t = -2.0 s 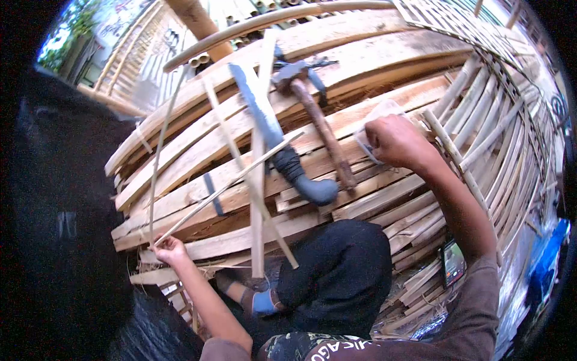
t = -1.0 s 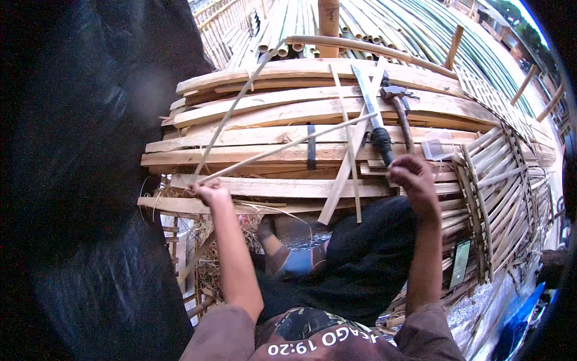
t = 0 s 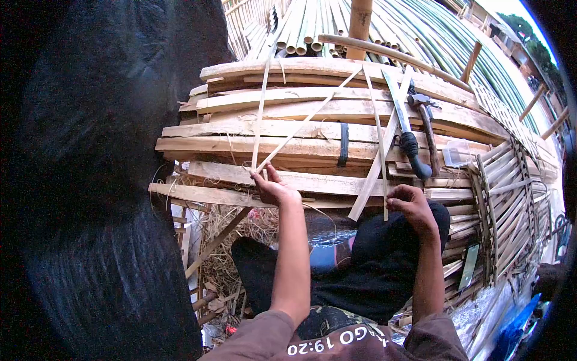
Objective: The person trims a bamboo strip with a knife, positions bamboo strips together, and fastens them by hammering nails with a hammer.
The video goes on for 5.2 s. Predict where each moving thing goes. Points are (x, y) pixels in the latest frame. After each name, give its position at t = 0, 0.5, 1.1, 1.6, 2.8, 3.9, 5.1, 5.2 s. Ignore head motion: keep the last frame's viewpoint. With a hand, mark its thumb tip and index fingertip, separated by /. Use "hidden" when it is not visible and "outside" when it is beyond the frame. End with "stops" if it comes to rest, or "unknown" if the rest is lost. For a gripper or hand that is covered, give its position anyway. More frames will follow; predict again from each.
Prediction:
pair of thin bamboo strips: (305, 121) (322, 120) (281, 115) (107, 135) (294, 158) (264, 188) stops
left hand: (248, 173)/(255, 167) (273, 169)/(280, 165) (188, 152)/(196, 148) (53, 73)/(64, 57) (337, 138)/(334, 134) (334, 136)/(329, 135) (331, 148)/(329, 142) (333, 150)/(329, 143)
right hand: (388, 201)/(388, 198) (387, 203)/(387, 200) (386, 205)/(386, 202) (384, 205)/(385, 194) (386, 203)/(387, 190) (377, 198)/(377, 187) (355, 201)/(353, 195) (356, 199)/(354, 193)

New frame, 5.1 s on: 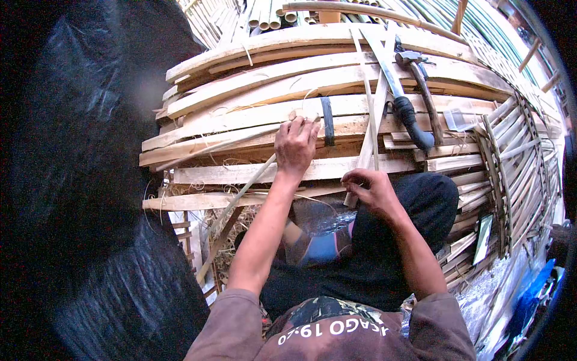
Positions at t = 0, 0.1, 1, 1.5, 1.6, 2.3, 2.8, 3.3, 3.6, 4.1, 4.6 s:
pair of thin bamboo strips: (248, 186) (248, 186) (246, 194) (246, 194) (245, 194) (250, 190) (250, 188) (256, 183) (256, 182) (255, 184) (258, 178)
left hand: (313, 129)/(309, 123) (315, 131)/(310, 123) (321, 145)/(313, 129) (318, 144)/(314, 127) (317, 146)/(314, 127) (317, 152)/(312, 134) (316, 146)/(312, 130) (315, 143)/(313, 129) (315, 143)/(311, 129) (306, 135)/(304, 122) (308, 133)/(306, 113)
right hand: (349, 187)/(346, 179) (350, 184)/(346, 177) (331, 125)/(327, 118) (311, 105)/(314, 105) (305, 100)/(309, 102) (227, 115)/(228, 110) (325, 116)/(323, 108) (320, 122)/(319, 115) (322, 121)/(321, 116) (321, 126)/(318, 121) (323, 126)/(319, 119)

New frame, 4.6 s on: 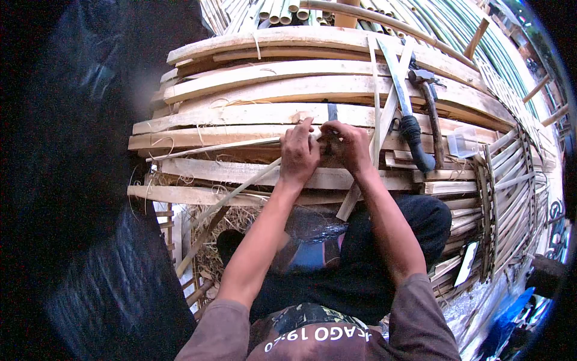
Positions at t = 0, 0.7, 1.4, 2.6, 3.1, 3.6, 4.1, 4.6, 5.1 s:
pair of thin bamboo strips: (252, 180) (238, 193) (241, 203) (245, 199) (247, 198) (249, 196) (258, 189) stops
left hand: (311, 139)/(311, 118) (300, 139)/(311, 130) (305, 142)/(312, 135) (308, 150)/(319, 137) (308, 150)/(317, 137) (315, 148)/(317, 136) (321, 136)/(304, 112) (322, 136)/(301, 114) (325, 135)/(307, 119)
right hand: (327, 134)/(325, 127) (329, 133)/(325, 125) (327, 134)/(327, 128) (329, 136)/(328, 130) (328, 137)/(328, 130) (326, 144)/(323, 134) (328, 144)/(323, 130) (327, 147)/(325, 132) (420, 104)/(425, 98)

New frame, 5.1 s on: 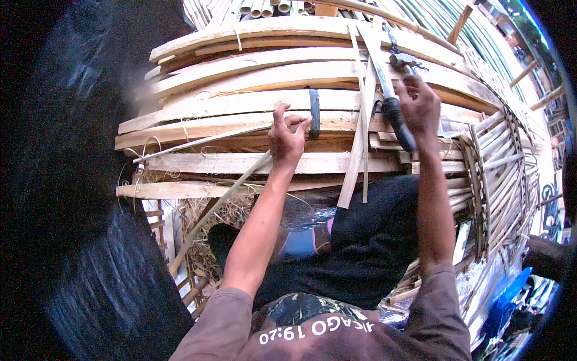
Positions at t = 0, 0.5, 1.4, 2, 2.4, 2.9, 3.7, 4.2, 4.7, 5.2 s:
wooden-handled hammer: (411, 83) (415, 93) (415, 91) (382, 95) (333, 136) (332, 138) (332, 140) (332, 141) (332, 136) (349, 127)
left hand: (308, 119)/(289, 105) (308, 120)/(288, 104) (305, 118)/(299, 110) (308, 119)/(290, 102) (307, 120)/(289, 102) (308, 121)/(290, 102) (308, 120)/(289, 101) (307, 120)/(289, 102) (308, 120)/(288, 101) (312, 127)/(287, 97)
right hand: (402, 83)/(406, 79) (413, 110)/(422, 98) (415, 109)/(420, 103) (386, 134)/(393, 123) (344, 167)/(350, 156) (343, 169)/(349, 155) (342, 171)/(347, 157) (341, 169)/(347, 156) (340, 170)/(346, 156) (351, 161)/(357, 153)

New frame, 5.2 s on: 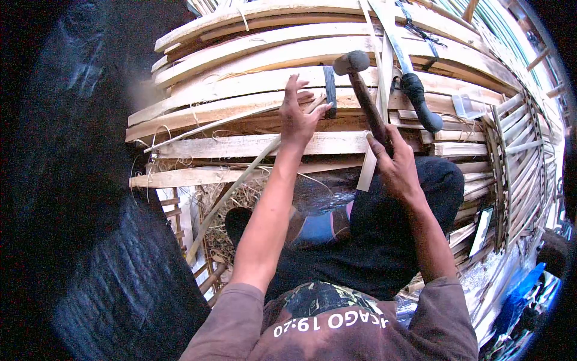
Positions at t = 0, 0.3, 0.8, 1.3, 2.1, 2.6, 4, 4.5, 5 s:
pair of thin bamboo strips: (256, 162) (257, 162) (252, 166) (248, 170) (247, 171) (241, 184) (236, 187) (237, 184) (252, 154)
wooden-handled hammer: (367, 103) (360, 113) (348, 114) (346, 117) (350, 114) (358, 113) (332, 116) (349, 107) (359, 105)
left hand: (328, 105)/(299, 74) (325, 105)/(299, 74) (323, 102)/(284, 71) (322, 100)/(279, 71) (324, 101)/(292, 71) (306, 108)/(299, 89) (296, 115)/(298, 104) (298, 118)/(300, 108) (300, 74)/(302, 66)
right hand: (371, 140)/(377, 132) (367, 148)/(373, 138) (359, 149)/(364, 134) (357, 148)/(361, 134) (357, 147)/(363, 138) (363, 145)/(368, 138) (344, 147)/(349, 134) (357, 144)/(363, 132) (364, 142)/(370, 134)

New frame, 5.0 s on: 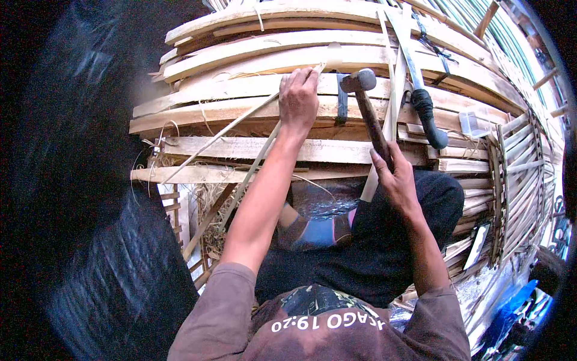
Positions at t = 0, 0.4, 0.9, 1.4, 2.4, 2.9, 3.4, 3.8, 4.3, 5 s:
pair of thin bamboo strips: (260, 157) (259, 157) (258, 158) (258, 159) (257, 159) (256, 160) (256, 161) (255, 161) (258, 158) (193, 159)
wooden-handled hammer: (371, 117) (361, 109) (350, 81) (344, 88) (347, 90) (345, 84) (342, 93) (345, 90) (361, 84) (379, 89)
left hand: (313, 80)/(316, 72) (326, 94)/(315, 77) (334, 102)/(315, 78) (335, 100)/(315, 77) (330, 102)/(315, 79) (328, 102)/(315, 81) (327, 101)/(315, 80) (326, 99)/(315, 77) (326, 102)/(315, 78) (199, 138)/(147, 120)
right hand: (373, 154)/(379, 146) (367, 143)/(373, 132) (359, 111)/(364, 105) (352, 114)/(358, 107) (353, 120)/(360, 115) (350, 117)/(358, 110) (351, 119)/(359, 117) (353, 119)/(360, 115) (364, 115)/(371, 109) (379, 123)/(377, 118)

